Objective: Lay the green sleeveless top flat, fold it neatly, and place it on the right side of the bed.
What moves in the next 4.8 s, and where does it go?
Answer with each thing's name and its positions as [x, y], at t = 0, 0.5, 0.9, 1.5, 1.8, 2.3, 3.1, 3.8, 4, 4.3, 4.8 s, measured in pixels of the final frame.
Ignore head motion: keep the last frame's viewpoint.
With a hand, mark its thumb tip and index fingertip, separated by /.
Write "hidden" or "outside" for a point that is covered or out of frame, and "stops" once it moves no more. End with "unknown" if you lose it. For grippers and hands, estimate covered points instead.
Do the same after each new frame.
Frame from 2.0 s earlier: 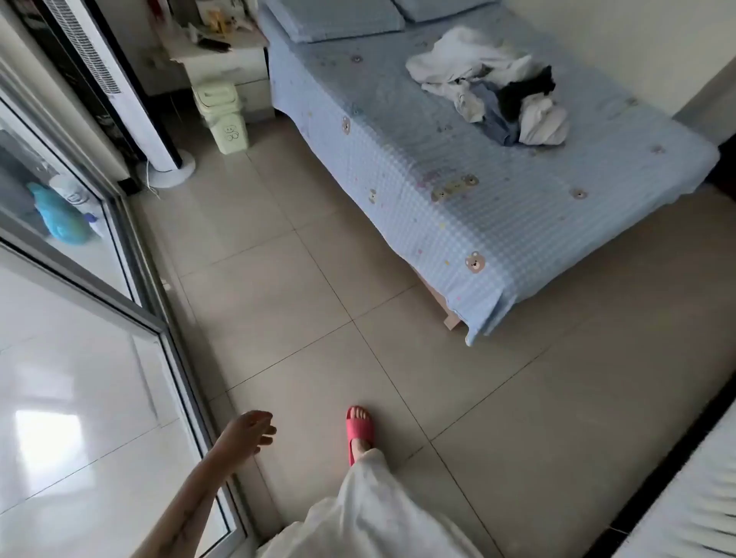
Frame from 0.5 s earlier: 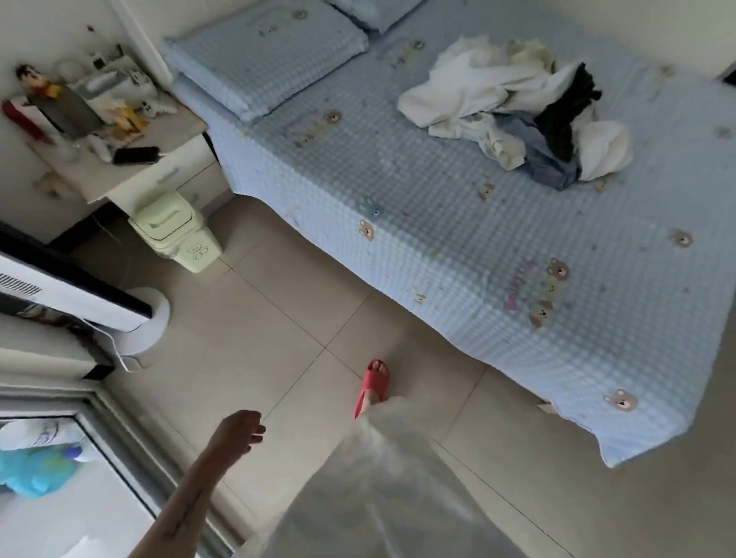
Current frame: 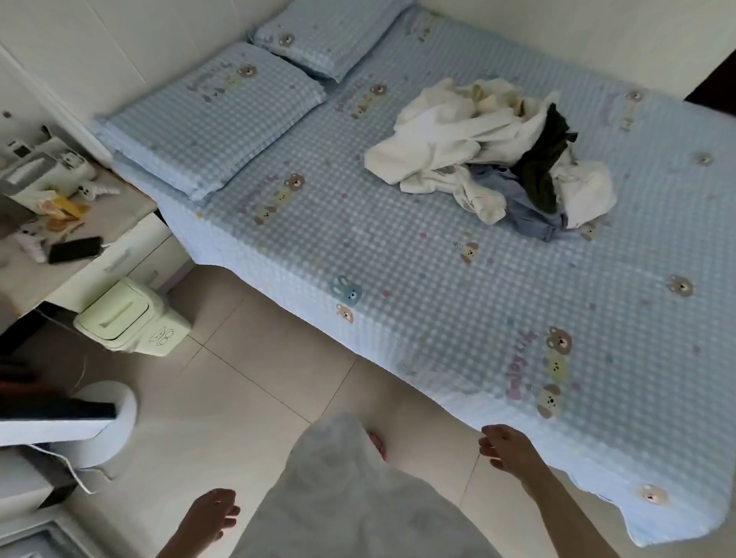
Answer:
green sleeveless knit top: [542, 159] [542, 159] [542, 159] [544, 149] [533, 171] [454, 271] [450, 276] [463, 291] [460, 284] [494, 242] [524, 184]
left hand: [231, 501]/[235, 506] [302, 269]/[305, 273] [411, 176]/[414, 181] [473, 171]/[478, 168] [515, 174]/[509, 191] [414, 271]/[410, 273] [441, 254]/[442, 244] [483, 260]/[509, 249] [490, 264]/[505, 266] [491, 212]/[504, 205] [490, 137]/[494, 130]
right hand: [486, 433]/[481, 439] [482, 347]/[478, 347] [517, 233]/[517, 237] [538, 172]/[537, 173] [524, 202]/[516, 192] [504, 289]/[507, 295] [527, 300]/[535, 294] [496, 305]/[506, 299] [516, 294]/[516, 286] [558, 257]/[558, 258] [619, 205]/[616, 206]

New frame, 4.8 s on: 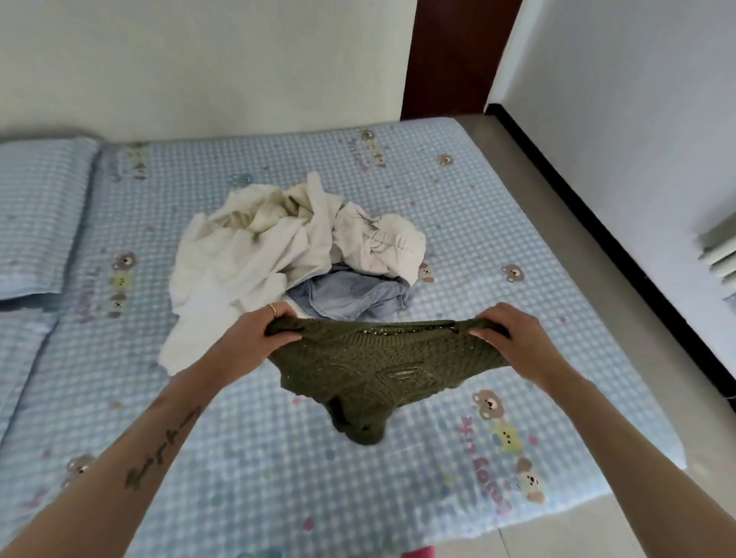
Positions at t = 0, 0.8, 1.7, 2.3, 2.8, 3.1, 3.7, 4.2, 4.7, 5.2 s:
green sleeveless knit top: [374, 368] [484, 451] [388, 417] [389, 425] [388, 427] [388, 427] [388, 438] [389, 437] [388, 435] [404, 488]
left hand: [298, 336]/[295, 329] [313, 446]/[330, 455] [317, 412]/[304, 407] [324, 518]/[323, 523] [336, 549]/outside [331, 555]/outside outside [317, 364]/[303, 362] [318, 374]/[318, 371] outside
right hand: [473, 330]/[471, 333] [574, 379]/[582, 389] [428, 347]/[430, 339] [475, 453]/[482, 458] [492, 470]/[498, 480] [494, 479]/[511, 492] [512, 501]/[520, 506] [424, 345]/[427, 335] [414, 341]/[412, 337] [476, 497]/[471, 499]

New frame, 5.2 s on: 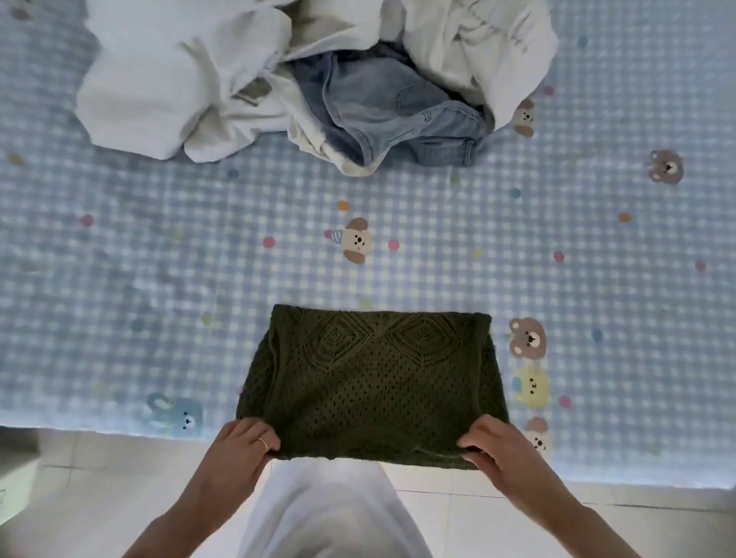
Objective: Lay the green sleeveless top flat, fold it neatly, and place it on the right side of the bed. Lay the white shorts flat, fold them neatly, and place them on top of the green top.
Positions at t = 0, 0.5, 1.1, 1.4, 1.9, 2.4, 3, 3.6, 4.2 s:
green sleeveless knit top: [375, 383] [380, 392] [381, 317] [373, 320] [369, 319] [436, 319] [500, 312] [623, 304] [639, 308]
left hand: [272, 457]/[276, 463] [282, 379]/[274, 366] [284, 237]/[269, 227] [296, 314]/[256, 323] [301, 348]/[294, 338] [488, 364]/[478, 348] [448, 314]/[440, 307] [596, 305]/[548, 288] [479, 211]/[465, 193]
right hand: [465, 452]/[457, 448] [481, 381]/[489, 377] [494, 262]/[503, 250] [389, 246]/[392, 230] [300, 240]/[301, 234] [497, 270]/[485, 257] [553, 285]/[558, 286] [677, 336]/[686, 338] [597, 121]/[600, 116]

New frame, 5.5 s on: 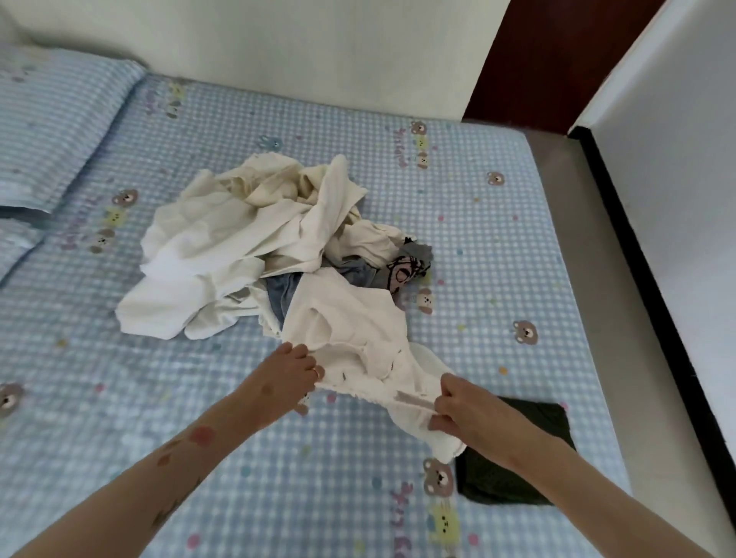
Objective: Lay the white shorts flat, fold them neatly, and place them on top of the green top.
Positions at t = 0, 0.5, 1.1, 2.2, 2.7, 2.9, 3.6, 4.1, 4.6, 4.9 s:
white shorts: [362, 351] [277, 511] [208, 530] [223, 544] [218, 452] [243, 401] [286, 437] [291, 437] [293, 440] [294, 446]
left hand: [305, 408]/[312, 383] [229, 495]/[226, 483] [151, 535]/[139, 526] [89, 520]/[62, 513] [100, 387]/[85, 388] [78, 400]/[95, 395] outside/[246, 548] [251, 553]/[267, 542] [248, 550]/[265, 523] outside/[272, 542]
right hand: [432, 416]/[435, 411] outside/[285, 501] [304, 519]/[305, 519] [349, 529]/[371, 529] [346, 393]/[357, 390] [353, 390]/[350, 385] [314, 530]/[323, 516] [283, 517]/[275, 490] outside/[319, 522] [323, 527]/[320, 504]

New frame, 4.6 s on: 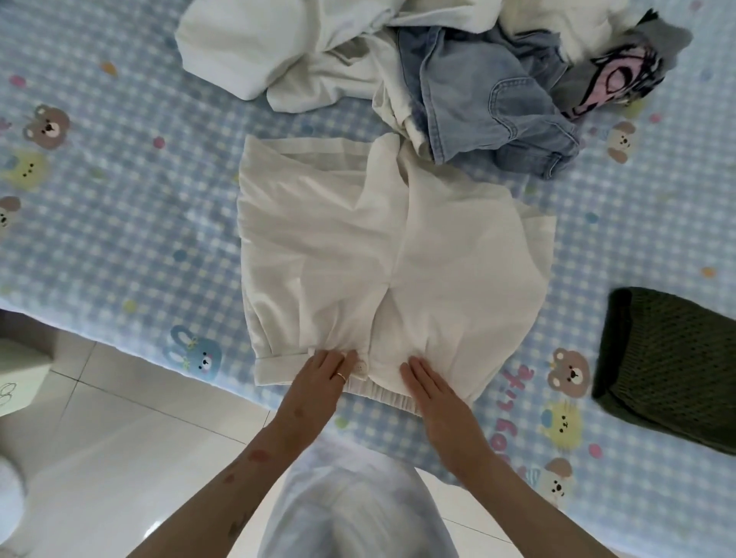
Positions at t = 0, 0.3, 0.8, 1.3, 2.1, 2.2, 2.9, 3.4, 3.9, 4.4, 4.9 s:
white shorts: [389, 276] [392, 284] [389, 289] [392, 269] [385, 264] [385, 264] [388, 286] [448, 330] [378, 303] [355, 295] [358, 300]
left hand: [328, 377]/[350, 356] [339, 401]/[356, 378] [265, 199]/[252, 173] [323, 183]/[324, 171] [320, 236]/[322, 213] [349, 330]/[359, 310] [464, 392]/[471, 388] unknown
right hand: [439, 424]/[410, 373] [424, 384]/[420, 357] [542, 229]/[547, 225] [395, 166]/[392, 157] [378, 210]/[380, 188] [417, 249]/[421, 229] [555, 235]/[567, 239] [642, 225]/[647, 228] [343, 158]/[347, 162] [322, 189]/[323, 176] [364, 245]/[363, 221]

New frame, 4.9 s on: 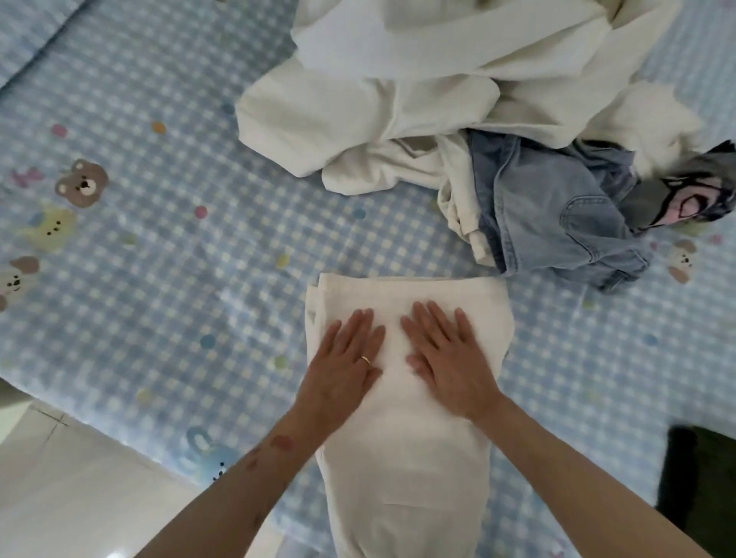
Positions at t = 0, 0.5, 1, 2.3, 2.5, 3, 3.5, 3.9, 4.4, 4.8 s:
white shorts: [405, 420] [405, 420] [405, 420] [410, 377] [410, 355] [406, 352] [403, 348] [406, 349] outside outside
left hand: [374, 363]/[372, 326] [331, 382]/[318, 348] [380, 503]/[387, 447] [351, 403]/[364, 401] [360, 341]/[358, 339] [340, 334]/[342, 337] [385, 361]/[390, 327] [362, 343]/[331, 303] [696, 392]/[671, 343] outside
right hand: [412, 352]/[410, 320] [448, 374]/[458, 340] [413, 505]/[414, 451] [480, 416]/[468, 414] [470, 347]/[474, 373] [470, 337]/[468, 356] [412, 347]/[414, 314] [445, 344]/[475, 310] outside outside

